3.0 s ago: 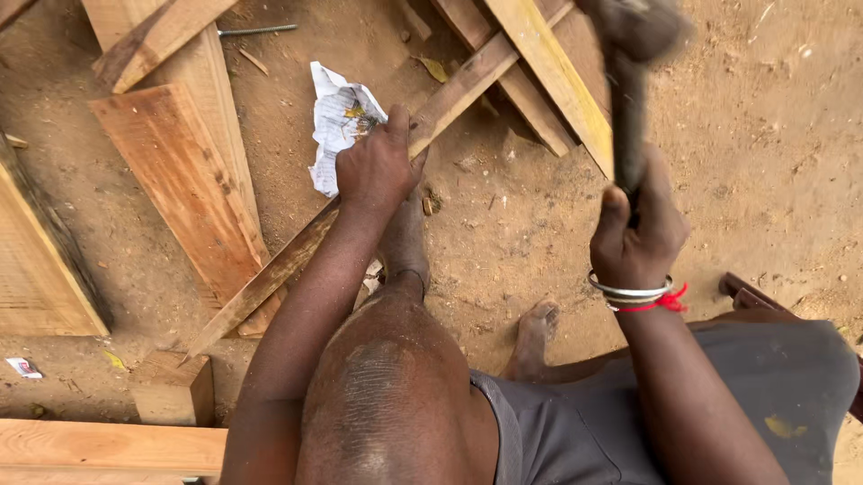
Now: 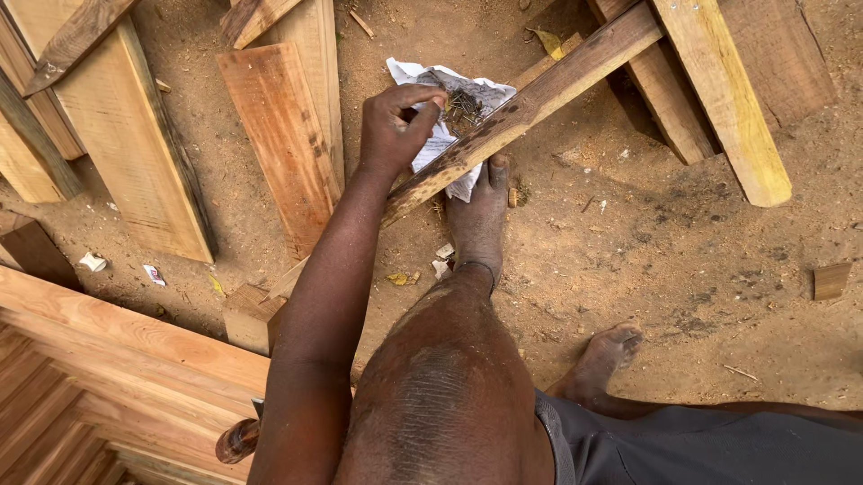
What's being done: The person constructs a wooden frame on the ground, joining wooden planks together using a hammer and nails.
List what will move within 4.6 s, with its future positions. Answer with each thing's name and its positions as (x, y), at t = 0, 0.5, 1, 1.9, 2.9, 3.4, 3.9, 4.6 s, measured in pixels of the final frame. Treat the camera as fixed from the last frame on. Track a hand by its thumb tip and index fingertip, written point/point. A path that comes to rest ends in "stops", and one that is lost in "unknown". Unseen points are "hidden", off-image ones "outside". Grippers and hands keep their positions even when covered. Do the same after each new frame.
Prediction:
ball-peen hammer: hidden hidden outside outside outside (732, 120) (781, 153) (842, 204)
long dark-stained wooden stake: (469, 151) (469, 151) (469, 151) (469, 151) (310, 259) (376, 199) (432, 147) (462, 128)
short yellow wooden slat: (704, 54) (704, 54) (704, 54) (704, 54) (713, 64) (704, 61) (692, 57) (667, 49)
left hand: (437, 97)/(439, 94) (442, 95)/(442, 90) (423, 101)/(429, 79) outside (645, 17)/(633, 10) unknown

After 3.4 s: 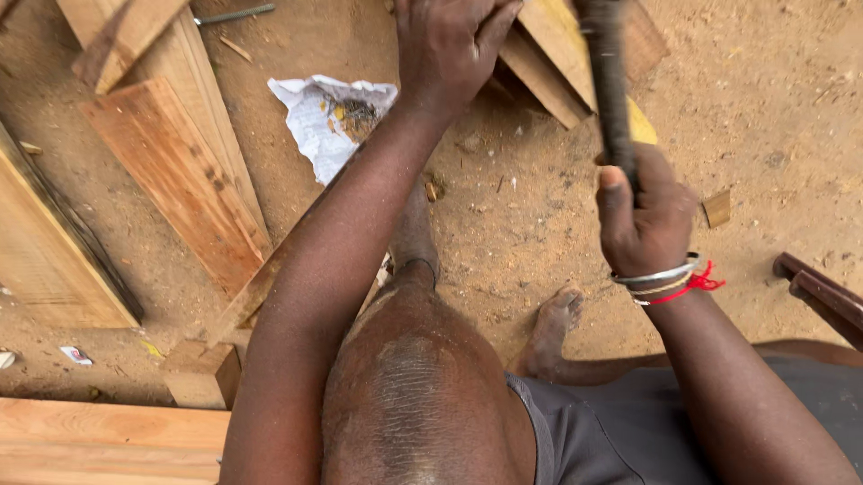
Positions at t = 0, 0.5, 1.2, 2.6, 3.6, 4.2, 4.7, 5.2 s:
ball-peen hammer: (610, 88) (654, 109) (712, 144) (612, 65) (585, 79) (660, 70) (668, 94) (710, 19)
long dark-stained wooden stake: (301, 230) (349, 165) (376, 142) (390, 139) (396, 129) outside hidden hidden
short yellow wooden slat: (569, 37) (556, 35) (520, 25) (520, 25) (520, 25) hidden hidden hidden
right hand: (609, 172)/(608, 167) (607, 170)/(610, 160) (637, 199)/(625, 184) (609, 163)/(623, 174) (590, 131)/(613, 133) (677, 36)/(698, 35) (563, 63)/(596, 42) (607, 78)/(656, 38)

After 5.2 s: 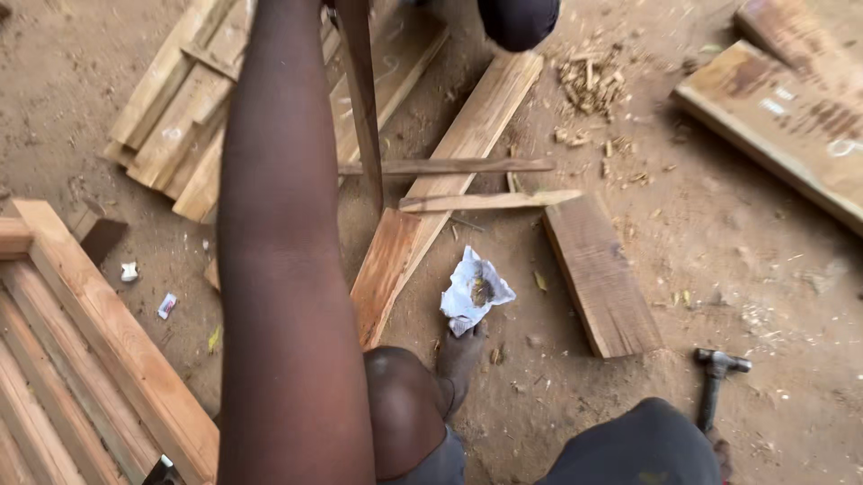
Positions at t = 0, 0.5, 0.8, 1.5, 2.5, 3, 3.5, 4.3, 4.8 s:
ball-peen hammer: (711, 397) (772, 436) stops
long pointed brown wooden stake: (398, 167) (398, 167) (402, 209) (432, 248) (488, 331) (502, 345) (500, 353) (522, 346) (522, 346)
short pale slat with dark tip: (488, 202) (488, 202) (488, 202) (488, 202) (488, 202) (488, 202) (488, 202) (466, 229) (496, 256)
left hand: (386, 48)/(400, 48) (436, 209)/(429, 196) (463, 227)/(454, 189) (525, 255)/(515, 229) (535, 332)/(526, 308) (519, 333)/(508, 337) (490, 362)/(488, 332) (487, 267)/(475, 257) (529, 323)/(527, 311)
right hand: (651, 422)/(686, 419) (774, 406)/(813, 377) (591, 351)/(644, 304) (591, 342)/(635, 304) (632, 342)/(676, 305) (633, 333)/(679, 306) (635, 329)/(680, 306) (645, 336)/(680, 313) (605, 355)/(624, 310)

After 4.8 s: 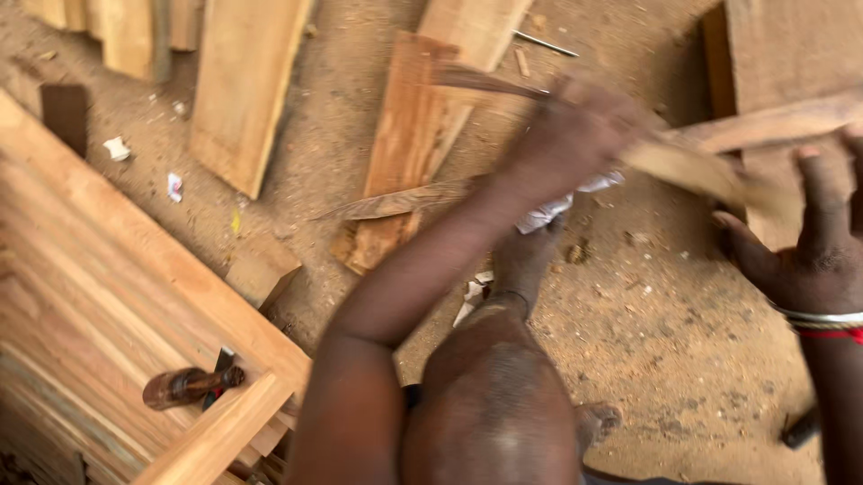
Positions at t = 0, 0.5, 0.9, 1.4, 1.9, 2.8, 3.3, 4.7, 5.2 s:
long pointed brown wooden stake: (607, 159) (604, 147) (610, 159) (615, 158) (657, 163) (657, 150) (629, 152) (642, 152) (662, 159)
short pale slat with dark tip: (614, 135) (733, 85) outside outside (827, 115) (790, 108) (798, 124) (784, 148) (796, 156)
left hand: (632, 155)/(635, 132) (665, 150)/(684, 105) (699, 175)/(701, 114) (703, 170)/(732, 110) (757, 167)/(743, 115) (763, 136)/(727, 126) (739, 118)/(726, 123) (736, 118)/(722, 122) (745, 136)/(733, 134)
right hand: (740, 220)/(827, 166) (752, 220)/(786, 227) (754, 212)/(816, 185) (751, 214)/(805, 196) (762, 224)/(801, 224) (746, 233)/(803, 218) (738, 235)/(786, 218) (826, 265)/(850, 259) (740, 305)/(730, 296)

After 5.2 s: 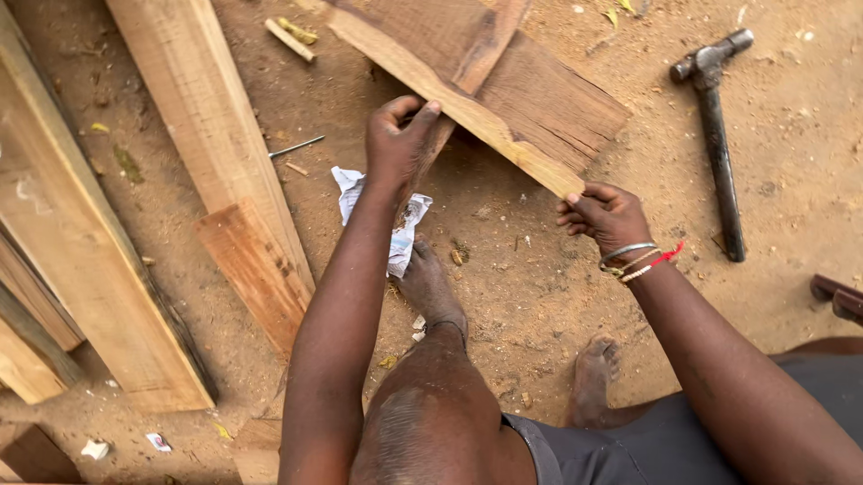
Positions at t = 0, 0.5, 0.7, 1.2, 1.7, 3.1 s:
long pointed brown wooden stake: (421, 155) (416, 172) (418, 175) (417, 173) (408, 179) (388, 216)
short pale slat with dark tip: (456, 104) (465, 102) (472, 109) (473, 112) (469, 113) (509, 124)
left hand: (436, 106)/(435, 107) (433, 102)/(434, 104) (434, 102)/(433, 104) (431, 101)/(429, 102) (437, 139)/(414, 128) (365, 219)/(366, 200)
right hand: (574, 194)/(567, 191) (596, 188)/(589, 185) (599, 192)/(593, 188) (596, 194)/(591, 192) (614, 181)/(601, 183) (701, 167)/(737, 153)

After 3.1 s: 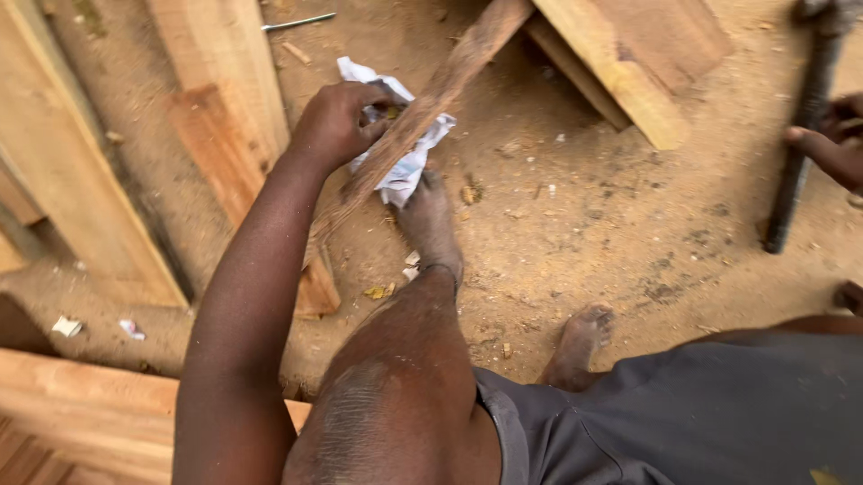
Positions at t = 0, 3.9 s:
ball-peen hammer: (805, 119) (653, 55)
left hand: (385, 120)/(389, 97) outside
right hand: (779, 138)/(827, 130) (642, 121)/(671, 65)

